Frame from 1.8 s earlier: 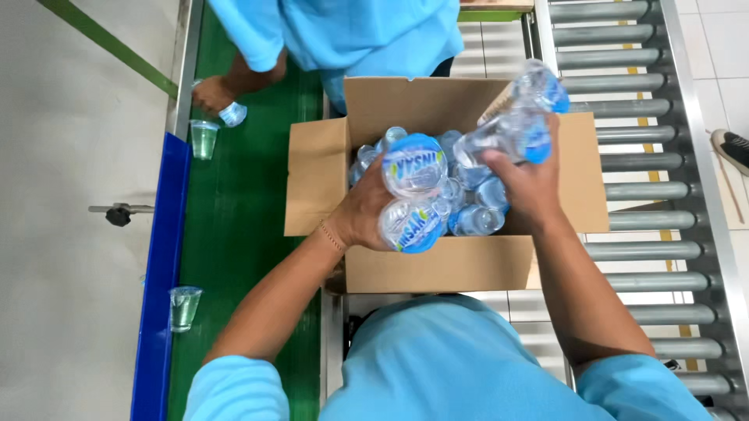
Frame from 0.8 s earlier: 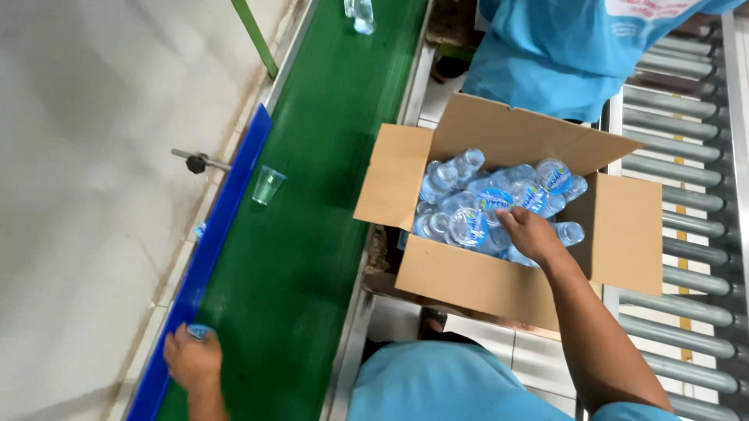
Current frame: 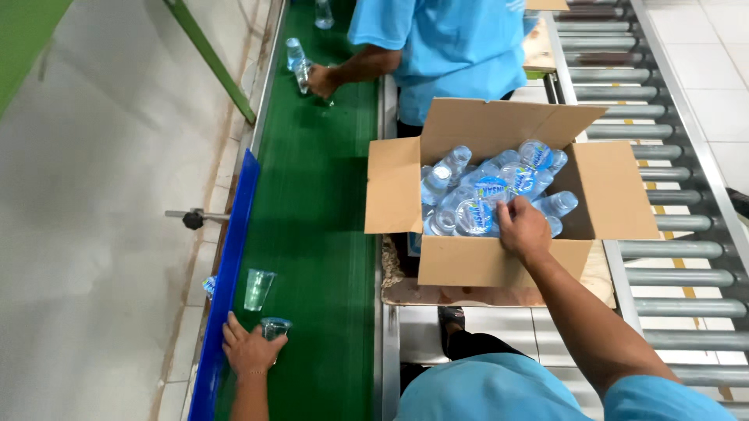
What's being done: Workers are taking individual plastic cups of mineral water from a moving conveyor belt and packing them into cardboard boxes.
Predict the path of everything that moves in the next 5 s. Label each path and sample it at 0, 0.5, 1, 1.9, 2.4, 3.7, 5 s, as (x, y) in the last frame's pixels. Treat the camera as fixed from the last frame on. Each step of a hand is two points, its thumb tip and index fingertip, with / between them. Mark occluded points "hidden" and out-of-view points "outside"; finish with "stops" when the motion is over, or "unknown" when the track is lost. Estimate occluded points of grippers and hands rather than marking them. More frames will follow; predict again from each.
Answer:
cardboard box filled with water cups: (501, 196) (501, 196) (501, 196) (498, 199) (491, 190) (494, 187) (488, 189)
clear water cup with blue lid: (274, 332) (310, 279) (506, 188) (428, 197) stops
clear water cup with blue lid: (258, 289) (285, 258) (505, 134) (467, 171) (460, 166) stops
left hand: (285, 335)/(260, 330) (303, 282)/(297, 274) (513, 231)/(453, 152) (456, 262)/(405, 191) (449, 244)/(404, 197) (453, 241)/(404, 194) (456, 241)/(408, 197)
right hand: (501, 201)/(511, 217) (502, 208)/(504, 213) (499, 160)/(508, 123) (464, 182)/(462, 168) (461, 176)/(460, 166) (460, 177)/(457, 165) (563, 166)/(568, 151)

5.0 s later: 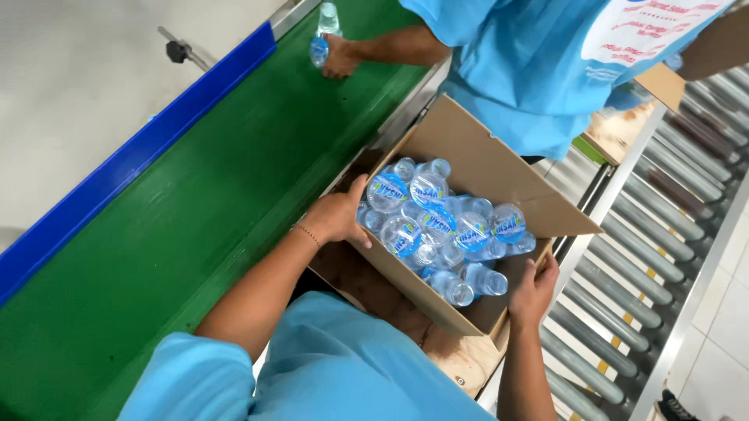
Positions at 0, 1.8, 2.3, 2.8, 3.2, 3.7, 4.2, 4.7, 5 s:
cardboard box filled with water cups: (451, 228) (445, 189) (437, 167) (453, 234) (437, 237) (445, 237) stops
left hand: (371, 250)/(365, 180) (353, 228)/(363, 184) (362, 223)/(374, 183) (366, 255)/(365, 181) stops

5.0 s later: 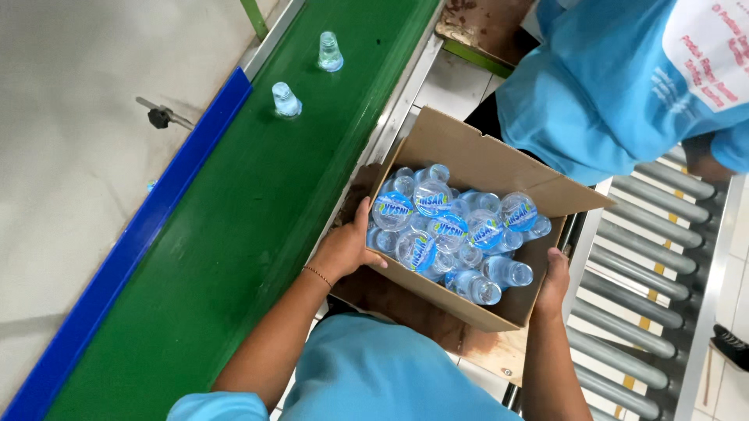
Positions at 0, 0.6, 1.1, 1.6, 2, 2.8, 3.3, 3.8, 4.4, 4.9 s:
clear water cup with blue lid: (286, 99) (286, 99) (286, 99) (286, 99) (238, 174) (405, 169) stops
clear water cup with blue lid: (330, 51) (330, 51) (279, 120) (274, 221) (393, 168) (455, 182) (459, 189) (460, 187) (463, 189) (451, 196)
left hand: (385, 268)/(366, 201) (385, 268)/(361, 211) (255, 275)/(249, 268) (200, 231)/(238, 240) (241, 178)/(218, 171) (413, 221)/(398, 171) (414, 222)/(399, 174) (414, 220)/(400, 172) (411, 212)/(396, 172) (260, 229)/(265, 226)
right hand: (549, 243)/(546, 244) (417, 164)/(426, 138) (281, 138)/(283, 117) (283, 215)/(282, 196) (384, 219)/(398, 138) (449, 202)/(472, 177) (447, 202)/(461, 193) (448, 200)/(463, 180) (453, 201)/(468, 183) (342, 152)/(342, 147)

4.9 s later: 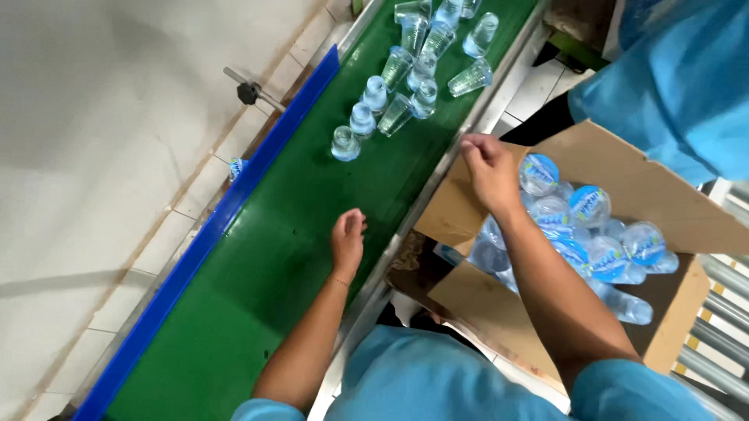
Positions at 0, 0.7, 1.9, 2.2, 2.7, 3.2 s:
cardboard box filled with water cups: (579, 251) (579, 251) (579, 251) (579, 251) (557, 255) (564, 246)
bunch of sealed water cups: hidden hidden (520, 257) (595, 310) (570, 292) hidden
bunch of sealed water cups: hidden (381, 184) (632, 310) (640, 307) (623, 306) hidden
left hand: (358, 213)/(360, 210) (273, 195)/(313, 211) (516, 266)/(555, 252) (595, 346)/(606, 316) (394, 242)/(396, 231) (458, 263)/(449, 233)
right hand: (468, 144)/(466, 138) (377, 176)/(370, 181) (602, 353)/(581, 298) (620, 357)/(647, 298) (665, 348)/(712, 326) (705, 361)/(695, 364)

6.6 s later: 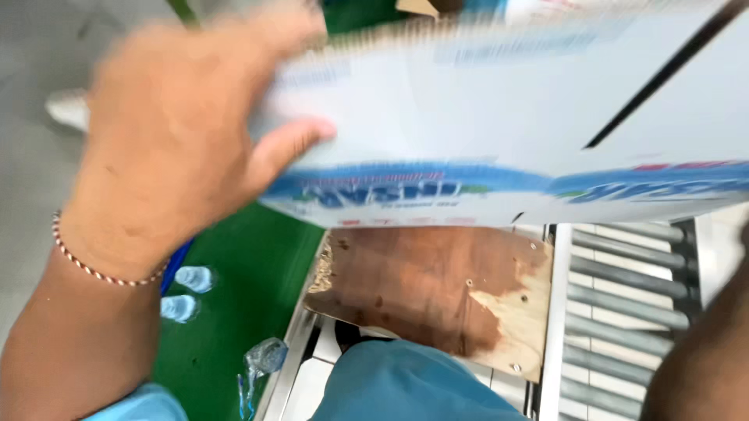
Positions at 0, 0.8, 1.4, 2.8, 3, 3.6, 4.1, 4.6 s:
empty white and blue cardboard box: (503, 129) (494, 272) (484, 263) (458, 235) (439, 237) (440, 239) (440, 240) (439, 231)
right hand: (626, 179)/(682, 157) (583, 282)/(596, 301) (666, 242)/(676, 237) (556, 248)/(571, 276) (578, 266)/(593, 299) (551, 250)/(576, 237) (432, 317)/(471, 299) (450, 319)/(470, 302)

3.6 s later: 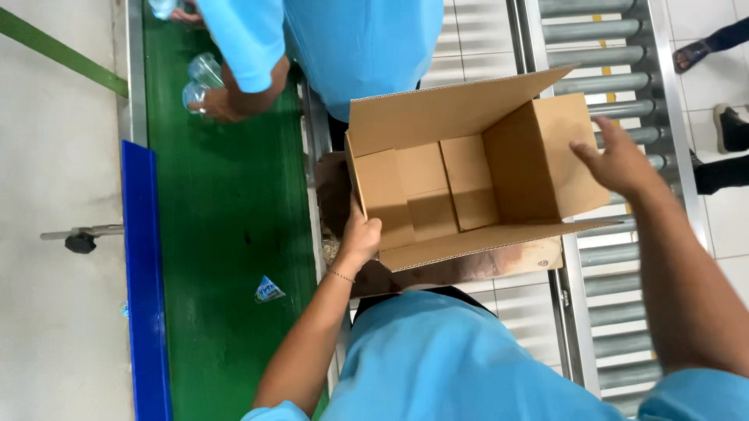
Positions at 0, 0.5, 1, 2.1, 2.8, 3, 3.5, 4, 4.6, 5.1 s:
left hand: (380, 226)/(358, 189) (392, 227)/(363, 181) (401, 222)/(363, 188) (390, 261)/(373, 261) (395, 261)/(381, 261) (394, 261)/(377, 256) (394, 259)/(376, 254) (395, 259)/(377, 254) stops
right hand: (573, 148)/(590, 123) (473, 257)/(516, 230) (486, 249)/(506, 229) (511, 248)/(534, 247) (510, 247)/(521, 234) stops

